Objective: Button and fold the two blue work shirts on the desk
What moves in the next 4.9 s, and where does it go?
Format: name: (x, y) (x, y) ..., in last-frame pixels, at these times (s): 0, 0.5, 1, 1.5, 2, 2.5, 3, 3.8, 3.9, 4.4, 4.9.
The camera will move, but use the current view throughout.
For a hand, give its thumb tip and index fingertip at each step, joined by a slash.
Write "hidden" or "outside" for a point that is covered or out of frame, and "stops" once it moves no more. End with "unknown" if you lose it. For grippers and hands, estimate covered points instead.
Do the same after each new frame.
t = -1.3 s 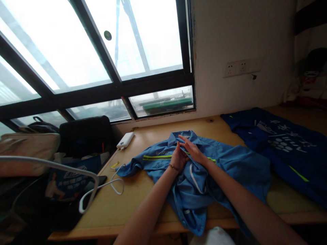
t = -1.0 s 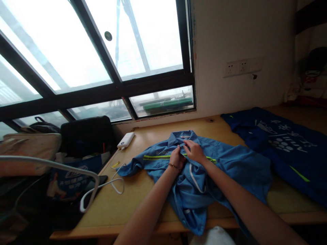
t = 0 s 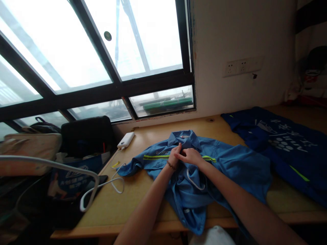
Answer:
left hand: (183, 143)/(181, 152) (180, 144)/(180, 151) (174, 152)/(174, 151) (187, 154)/(187, 155) (185, 162)/(186, 160) (182, 150)/(179, 152) (181, 145)/(180, 146) (183, 145)/(183, 148) (186, 147)/(182, 150) (183, 153)/(180, 148) (183, 152)/(183, 147)
right hand: (175, 155)/(182, 158) (184, 155)/(184, 157) (191, 144)/(187, 143) (191, 143)/(188, 143) (192, 142)/(188, 143) (184, 148)/(182, 149) (185, 144)/(183, 146) (186, 147)/(185, 146) (186, 148)/(184, 148) (184, 151)/(185, 150) (185, 148)/(187, 151)

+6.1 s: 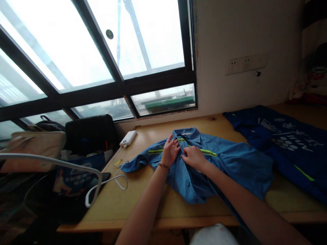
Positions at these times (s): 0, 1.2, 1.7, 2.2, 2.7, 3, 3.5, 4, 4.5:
left hand: (175, 140)/(175, 135) (180, 167)/(182, 166) (185, 146)/(182, 146) (185, 146)/(183, 145) (186, 146)/(183, 147) (184, 147)/(182, 146) (184, 149)/(182, 144) (187, 149)/(185, 145) (181, 145)/(180, 142)
right hand: (183, 155)/(185, 156) (193, 137)/(192, 137) (187, 147)/(182, 147) (186, 144)/(184, 143) (186, 147)/(186, 149) (185, 148)/(185, 149) (185, 146)/(186, 148) (187, 145)/(189, 149) (179, 151)/(182, 154)

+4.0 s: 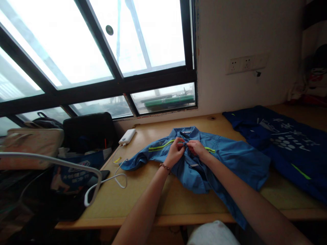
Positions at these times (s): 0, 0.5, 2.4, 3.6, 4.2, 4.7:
left hand: (187, 147)/(185, 143) (181, 144)/(179, 140) (202, 162)/(203, 156) (168, 137)/(167, 141) (188, 144)/(185, 143) (188, 151)/(186, 148)
right hand: (187, 143)/(189, 148) (179, 149)/(182, 152) (210, 132)/(207, 133) (209, 130)/(206, 131) (192, 146)/(188, 145) (190, 149)/(187, 149)

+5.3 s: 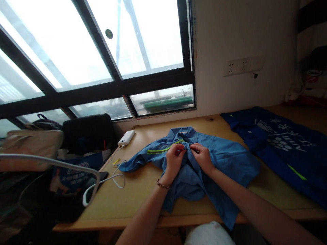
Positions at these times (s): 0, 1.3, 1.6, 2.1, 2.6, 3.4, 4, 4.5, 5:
light blue work shirt with neon stripes: (193, 162) (193, 162) (193, 162) (193, 162) (193, 162) (194, 161) (193, 148) (195, 144) (194, 144)
left hand: (185, 150)/(184, 147) (184, 151)/(184, 156) (187, 150)/(185, 156) (190, 155)/(188, 155) (188, 157)/(186, 156) (184, 151)/(183, 151) (183, 138)/(183, 138) (187, 136)/(187, 134) (187, 156)/(193, 154)
right hand: (191, 149)/(186, 148) (188, 153)/(188, 155) (188, 150)/(191, 154) (187, 150)/(193, 154) (188, 152)/(190, 154) (183, 163)/(187, 164) (189, 149)/(190, 149) (191, 147)/(191, 146) (197, 140)/(194, 141)

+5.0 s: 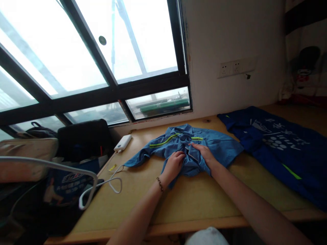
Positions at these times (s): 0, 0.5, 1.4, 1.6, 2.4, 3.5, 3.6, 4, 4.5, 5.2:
left hand: (183, 160)/(189, 158) (180, 159)/(182, 160) (182, 156)/(180, 155) (184, 158)/(181, 157) (182, 158)/(179, 156) (182, 158)/(178, 155) (181, 157)/(178, 155) (183, 158)/(179, 154) (184, 158)/(183, 156) (178, 153)/(176, 155)
right hand: (191, 143)/(190, 144) (195, 141)/(193, 141) (184, 154)/(183, 155) (183, 156)/(184, 157) (184, 159)/(184, 157) (182, 157)/(184, 157) (182, 157)/(184, 157) (183, 157)/(184, 157) (184, 155)/(187, 158) (179, 169)/(180, 166)

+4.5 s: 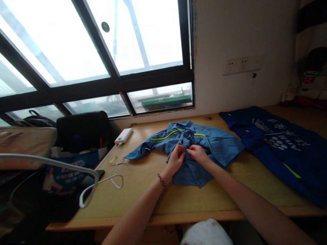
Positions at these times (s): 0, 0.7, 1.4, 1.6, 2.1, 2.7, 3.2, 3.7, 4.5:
left hand: (186, 153)/(185, 150) (181, 148)/(178, 150) (177, 145)/(176, 148) (177, 145)/(176, 147) (174, 143)/(173, 146) (189, 156)/(186, 155) (196, 169)/(193, 165) (189, 153)/(184, 153) (182, 148)/(181, 149)
right hand: (187, 149)/(189, 153) (181, 163)/(183, 160) (184, 162)/(184, 161) (181, 166)/(184, 163) (181, 154)/(185, 156) (201, 135)/(200, 134) (204, 134)/(202, 132) (197, 136)/(195, 139) (188, 146)/(191, 152)

